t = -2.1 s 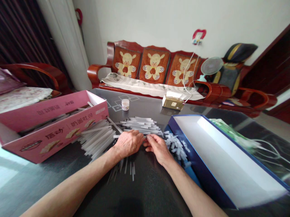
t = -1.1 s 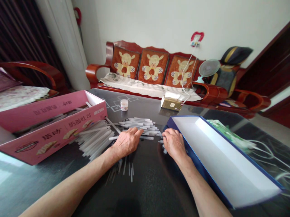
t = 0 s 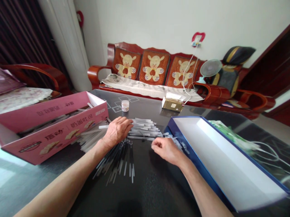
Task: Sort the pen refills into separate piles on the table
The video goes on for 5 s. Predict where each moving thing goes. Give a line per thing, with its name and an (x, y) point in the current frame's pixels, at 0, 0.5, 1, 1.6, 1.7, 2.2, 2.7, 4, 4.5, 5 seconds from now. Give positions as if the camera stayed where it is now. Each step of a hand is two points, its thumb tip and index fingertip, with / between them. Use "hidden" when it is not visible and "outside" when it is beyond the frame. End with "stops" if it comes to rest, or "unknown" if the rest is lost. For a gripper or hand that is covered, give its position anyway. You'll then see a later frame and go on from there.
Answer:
translucent white pen barrel: (117, 127) (119, 119) (125, 123) (140, 140) (142, 140) (142, 140) (143, 138) (143, 140) (117, 124) hidden
left hand: (132, 125)/(133, 123) (127, 115)/(127, 113) (129, 115)/(128, 117) (148, 139)/(145, 146) (147, 139)/(144, 144) (147, 139)/(143, 143) (151, 137)/(147, 146) (151, 140)/(144, 151) (118, 126)/(122, 124) (115, 126)/(117, 126)
right hand: (155, 146)/(153, 148) (138, 165)/(135, 164) (151, 133)/(149, 135) (153, 133)/(151, 133) (151, 134)/(150, 135) (151, 134)/(149, 134) (153, 134)/(149, 135) (162, 130)/(159, 130) (150, 137)/(147, 135) (151, 137)/(149, 134)

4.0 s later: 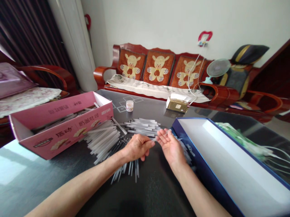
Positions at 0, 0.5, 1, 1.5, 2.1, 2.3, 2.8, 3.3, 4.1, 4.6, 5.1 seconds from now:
translucent white pen barrel: (147, 141) (122, 124) hidden hidden hidden hidden hidden hidden hidden hidden hidden
translucent white pen barrel: (120, 127) (120, 127) (120, 127) (120, 127) (121, 129) (123, 131) (128, 130) (149, 128) (136, 142) (134, 143) (134, 143)
left hand: (155, 141)/(149, 151) (123, 126)/(126, 124) (120, 126)/(121, 126) (119, 122)/(121, 123) (119, 122)/(121, 122) (122, 127)/(124, 129) (124, 127)/(123, 129) (146, 126)/(142, 128) (150, 143)/(152, 141) (149, 142)/(147, 143) (148, 142)/(146, 143)
right hand: (166, 131)/(163, 131) (154, 138)/(151, 136) (155, 138)/(153, 134) (176, 135)/(174, 137) (151, 145)/(147, 143) (151, 145)/(147, 144) (150, 145)/(146, 144) (160, 139)/(155, 135) (154, 140)/(150, 138) stops

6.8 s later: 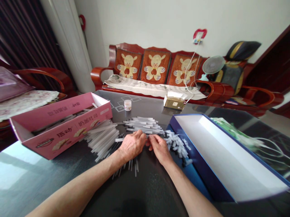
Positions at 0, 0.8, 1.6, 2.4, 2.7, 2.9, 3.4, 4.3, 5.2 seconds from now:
translucent white pen barrel: (131, 139) (135, 137) (134, 137) (131, 135) (124, 128) (125, 126) (142, 136) (144, 137) (149, 140)
left hand: (145, 139)/(143, 140) (146, 137)/(144, 137) (147, 139)/(146, 140) (145, 138)/(142, 141) (140, 134)/(139, 133) (136, 130)/(141, 130) (147, 140)/(152, 139) (151, 142)/(152, 135) (155, 140)/(154, 151)
right hand: (150, 135)/(147, 138) (159, 135)/(157, 133) (153, 138)/(150, 136) (152, 140)/(149, 133) (154, 142)/(149, 140) (144, 148)/(144, 148) (159, 130)/(154, 131) (150, 137)/(151, 138) (158, 135)/(152, 134)

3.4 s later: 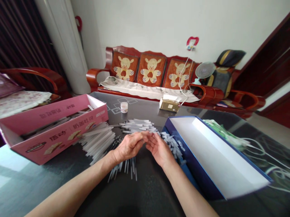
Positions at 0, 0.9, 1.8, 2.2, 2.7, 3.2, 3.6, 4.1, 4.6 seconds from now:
translucent white pen barrel: (138, 138) (140, 140) (145, 142) (147, 145) (128, 134) (113, 125) hidden hidden hidden
left hand: (143, 141)/(147, 141) (147, 144)/(148, 137) (151, 142)/(149, 153) (153, 143)/(150, 156) (153, 150)/(152, 158) (116, 124)/(117, 126) (109, 129)/(106, 132) (109, 129)/(107, 129) (112, 125)/(110, 126)
right hand: (154, 132)/(150, 133) (146, 139)/(146, 140) (153, 136)/(148, 136) (154, 136)/(149, 139) (155, 136)/(152, 140) (153, 135)/(153, 132) (150, 137)/(149, 135) (168, 132)/(166, 129) unknown

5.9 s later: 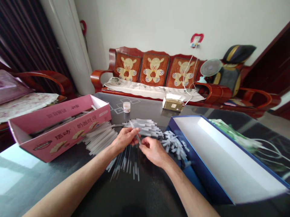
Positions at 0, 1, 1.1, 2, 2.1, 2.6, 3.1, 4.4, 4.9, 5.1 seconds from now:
translucent white pen barrel: (135, 132) (133, 136) (133, 135) (129, 137) (130, 137) (130, 136) stops
left hand: (140, 128)/(139, 136) (141, 138)/(140, 136) (140, 137)/(141, 134) (143, 137)/(140, 139) (143, 137)/(140, 140) (144, 138)/(142, 136) (143, 136)/(140, 137) stops
right hand: (142, 145)/(141, 146) (151, 133)/(148, 133) (149, 135)/(148, 134) (148, 134)/(145, 136) (147, 135)/(145, 137) (147, 134)/(146, 137) (148, 134)/(146, 135) (147, 133)/(145, 137) (155, 133)/(153, 131) (164, 134)/(162, 134)

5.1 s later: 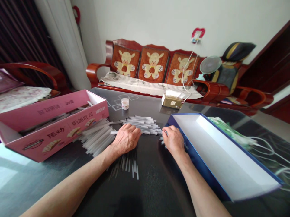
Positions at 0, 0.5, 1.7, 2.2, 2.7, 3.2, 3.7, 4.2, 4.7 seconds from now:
translucent white pen barrel: (129, 132) (129, 132) (124, 125) (126, 126) (135, 131) (140, 133) (125, 125) hidden hidden
left hand: (140, 133)/(137, 135) (142, 135)/(142, 133) (134, 126)/(136, 123) (137, 125)/(136, 123) (141, 134)/(143, 132) (145, 133)/(143, 137) (129, 123)/(129, 126) (98, 120)/(98, 123) (113, 122)/(116, 123)
right hand: (163, 132)/(161, 131) (147, 134)/(144, 132) (143, 142)/(142, 147) (158, 126)/(158, 125) (147, 131)/(147, 129) (151, 129)/(149, 129) (151, 131)/(149, 132) (147, 132)/(145, 133) (147, 133)/(145, 133)

